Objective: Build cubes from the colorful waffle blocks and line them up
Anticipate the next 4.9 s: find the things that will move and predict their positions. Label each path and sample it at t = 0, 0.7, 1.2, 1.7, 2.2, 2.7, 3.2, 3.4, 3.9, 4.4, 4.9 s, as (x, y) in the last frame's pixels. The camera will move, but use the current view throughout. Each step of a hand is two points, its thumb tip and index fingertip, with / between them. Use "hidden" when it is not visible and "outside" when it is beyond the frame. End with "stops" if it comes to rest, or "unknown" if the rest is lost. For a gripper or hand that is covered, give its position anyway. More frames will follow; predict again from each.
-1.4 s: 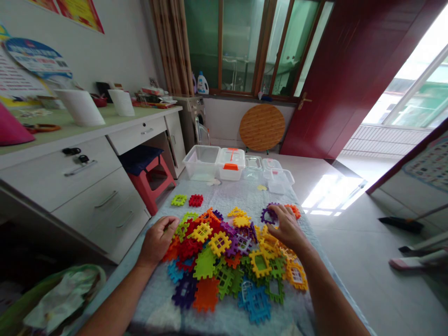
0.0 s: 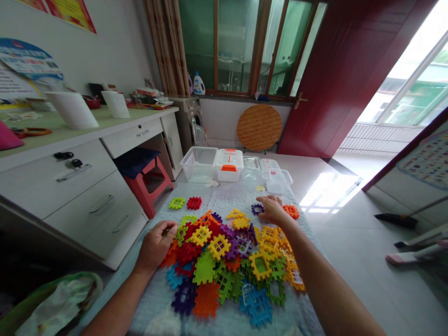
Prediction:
solid yellow waffle block: (241, 223) (241, 223) (241, 223) (240, 224) (247, 217) (249, 226) (256, 222) (276, 215) (279, 232) (270, 232) (245, 203)
right hand: (262, 214)/(256, 201) (257, 213)/(254, 199) (240, 226)/(234, 221) (249, 229)/(241, 225) (255, 217)/(252, 218) (250, 231)/(246, 223) (253, 230)/(252, 215) (273, 223)/(270, 209) (275, 238)/(273, 222) (269, 240)/(266, 223) (243, 210)/(242, 195)

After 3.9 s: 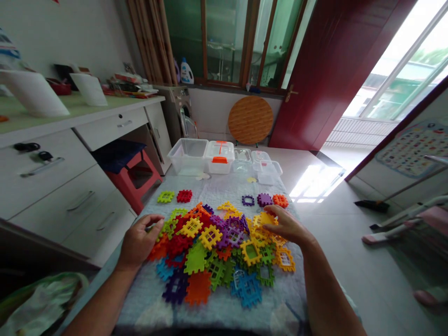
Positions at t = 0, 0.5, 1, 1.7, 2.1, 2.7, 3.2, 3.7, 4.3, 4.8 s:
solid yellow waffle block: (269, 220) (261, 221) (236, 194) (232, 199) (232, 200) (231, 200) (231, 200) hidden hidden hidden
yellow waffle block: (227, 207) (227, 207) (227, 207) (227, 207) (221, 206) (219, 201) (231, 198) stops
right hand: (265, 226)/(264, 211) (259, 228)/(257, 212) (234, 201)/(233, 187) (231, 206)/(229, 190) (223, 209)/(223, 204) (223, 202)/(222, 202) (235, 192)/(233, 191) (231, 205)/(227, 189) (231, 207)/(225, 190) (241, 197)/(238, 185)

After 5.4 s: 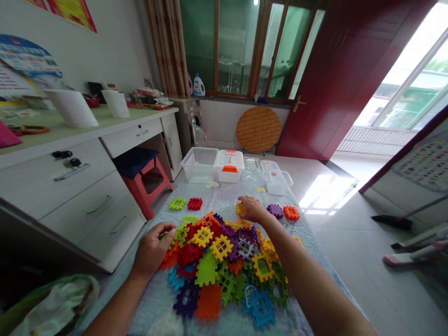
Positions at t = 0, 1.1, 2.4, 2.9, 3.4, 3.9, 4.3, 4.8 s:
yellow lattice waffle block: hidden (278, 230) (274, 236) (274, 236) (275, 234) (274, 233) (275, 228) (242, 207)
right hand: (242, 216)/(237, 200) (283, 229)/(281, 226) (285, 232)/(286, 225) (286, 241)/(284, 226) (271, 239)/(273, 223) (269, 237)/(271, 220) (270, 232)/(270, 214) (243, 213)/(238, 197)

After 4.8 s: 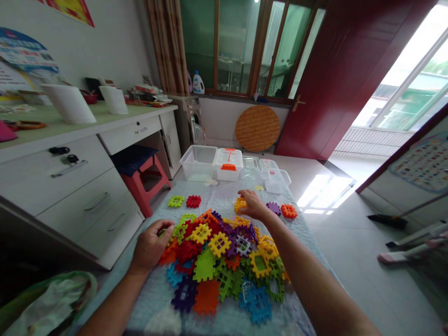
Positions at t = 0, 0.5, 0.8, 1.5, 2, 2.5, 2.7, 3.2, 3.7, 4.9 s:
yellow window waffle block: hidden hidden hidden (286, 246) (286, 245) (290, 232) (288, 227) (283, 231) stops
right hand: (242, 211)/(237, 195) (240, 212)/(235, 197) (240, 213)/(235, 197) (263, 197)/(263, 182) (291, 245)/(288, 240) (290, 235)/(290, 233) (288, 233)/(285, 228) (284, 235)/(283, 234) (283, 239)/(281, 234) (282, 237)/(282, 224)

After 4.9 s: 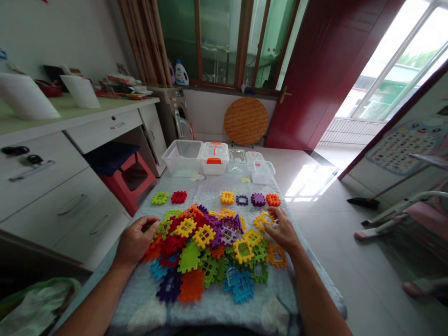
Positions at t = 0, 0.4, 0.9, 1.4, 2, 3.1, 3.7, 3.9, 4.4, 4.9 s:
yellow window waffle block: (264, 221) (262, 223) (261, 222) (263, 222) (264, 222) (226, 195) stops
right hand: (265, 224)/(266, 213) (258, 227)/(261, 214) (257, 226)/(261, 213) (258, 226)/(262, 212) (261, 226)/(265, 219) (225, 205)/(225, 187) (227, 202)/(227, 185) (237, 209)/(233, 202) (245, 222)/(237, 220) (254, 222)/(248, 222)

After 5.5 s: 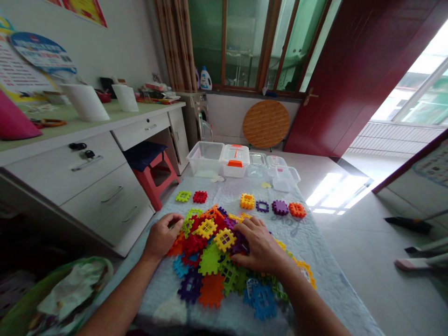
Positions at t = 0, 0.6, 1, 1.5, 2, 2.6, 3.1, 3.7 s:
purple waffle block: (242, 242) (250, 238) (248, 242) (248, 239) (249, 239) (261, 226) (285, 203) (281, 205)
right hand: (235, 259)/(234, 236) (251, 245)/(253, 235) (250, 253)/(255, 241) (248, 246)/(255, 239) (245, 253)/(248, 236) (259, 234)/(258, 216) (286, 208)/(283, 193) (285, 212)/(278, 194)

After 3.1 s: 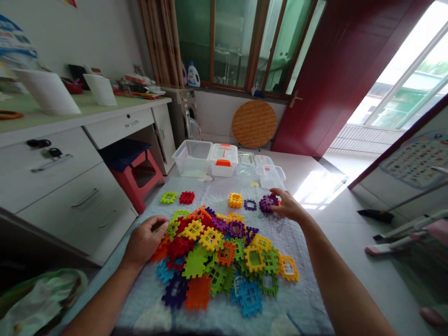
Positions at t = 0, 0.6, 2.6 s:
left hand: (167, 223)/(167, 223) (168, 223)/(167, 223) (152, 228)/(157, 217)
right hand: (272, 206)/(269, 191) (271, 209)/(265, 193) (265, 227)/(262, 223)

